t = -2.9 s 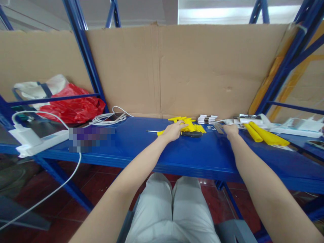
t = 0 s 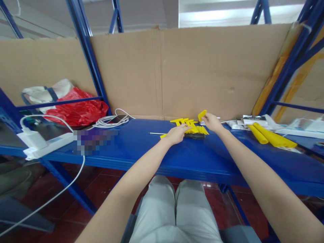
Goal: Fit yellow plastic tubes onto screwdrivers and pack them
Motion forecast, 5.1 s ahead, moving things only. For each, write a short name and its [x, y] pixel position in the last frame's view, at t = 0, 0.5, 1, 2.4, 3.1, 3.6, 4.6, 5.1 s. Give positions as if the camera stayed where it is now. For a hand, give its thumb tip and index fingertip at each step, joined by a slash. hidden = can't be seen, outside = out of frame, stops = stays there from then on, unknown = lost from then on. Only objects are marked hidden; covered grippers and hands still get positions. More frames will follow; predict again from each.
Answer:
yellow T-shaped scraper handle: [182, 130] [182, 129] [182, 129] [187, 125] [198, 121] [177, 122] [173, 124] [173, 124]
small yellow plastic plate: [202, 115] [208, 127] [203, 129] [203, 130] [203, 130] [203, 130] hidden hidden
left hand: [182, 132]/[192, 128] [181, 132]/[191, 128] [181, 133]/[191, 128] [182, 130]/[191, 118] [187, 131]/[194, 121] [177, 124]/[178, 120] [178, 128]/[180, 126] [180, 130]/[182, 127]
right hand: [202, 117]/[199, 117] [211, 128]/[208, 126] [206, 128]/[204, 129] [191, 121]/[188, 115] [209, 112]/[208, 110] [202, 115]/[200, 114] [199, 126]/[193, 126] [199, 128]/[192, 128]

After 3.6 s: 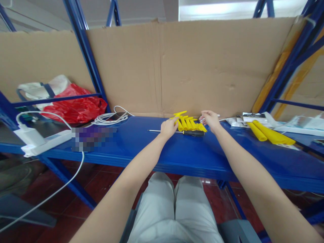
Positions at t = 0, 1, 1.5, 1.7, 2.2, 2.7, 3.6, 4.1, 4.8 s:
left hand: [176, 122]/[178, 117] [178, 125]/[179, 123] [180, 128]/[181, 125] [178, 128]/[180, 125] [177, 129]/[179, 126] [177, 128]/[180, 125] [175, 129]/[176, 125] stops
right hand: [201, 113]/[200, 112] [199, 124]/[193, 124] [198, 126]/[192, 125] [197, 126]/[192, 126] [195, 126]/[192, 127] stops

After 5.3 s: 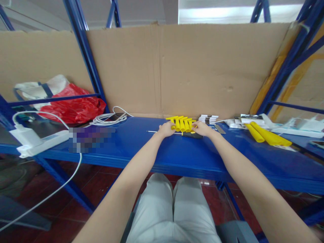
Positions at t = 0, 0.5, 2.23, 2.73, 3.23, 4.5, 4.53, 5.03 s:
yellow scraper with tubular handle: [262, 130] [262, 130] [259, 130] [254, 113] [202, 105] [184, 122] [184, 122] [180, 123]
black and white packaging card: [251, 118] [251, 118] [251, 118] [253, 105] [199, 93] [179, 117] stops
left hand: [175, 130]/[176, 126] [170, 130]/[176, 127] [172, 124]/[176, 122] [172, 124]/[176, 121] [175, 119]/[171, 109] [178, 113]/[181, 116] [178, 113]/[180, 116] [174, 110]/[177, 113]
right hand: [193, 128]/[191, 128] [193, 128]/[190, 128] [258, 133]/[262, 132] [256, 117]/[261, 113] [203, 106]/[205, 104] [182, 123]/[187, 118] [183, 122]/[187, 117] [185, 119]/[189, 124]

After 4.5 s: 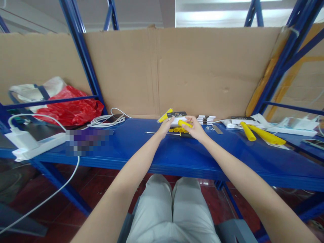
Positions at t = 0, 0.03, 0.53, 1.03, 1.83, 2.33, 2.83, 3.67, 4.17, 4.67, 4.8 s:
yellow scraper with tubular handle: [181, 123] [181, 123] [178, 124] [171, 124] [163, 124] [165, 125] stops
black and white packaging card: [177, 118] [177, 118] [177, 118] [178, 119] [194, 116] [226, 112] hidden hidden [220, 123] stops
right hand: [180, 124]/[184, 119] [181, 123]/[185, 118] [183, 120]/[187, 124] [184, 118]/[188, 124] [204, 115]/[205, 114] [228, 114]/[229, 112] unknown

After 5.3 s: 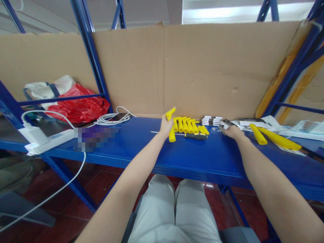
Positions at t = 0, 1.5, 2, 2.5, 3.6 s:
black and yellow screwdriver: [194, 136] [195, 134] [211, 115] [226, 113] [226, 114]
right hand: [218, 127]/[224, 132] [198, 138]/[202, 136] [217, 104]/[221, 111] [238, 107]/[241, 108] [238, 107]/[241, 110]

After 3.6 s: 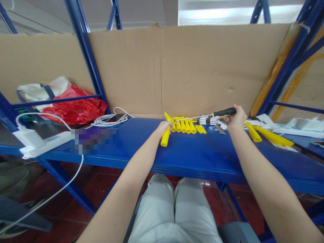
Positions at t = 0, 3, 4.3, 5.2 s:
right hand: [233, 107]/[236, 109] [228, 109]/[227, 111] [230, 110]/[230, 108] [230, 106]/[231, 109]

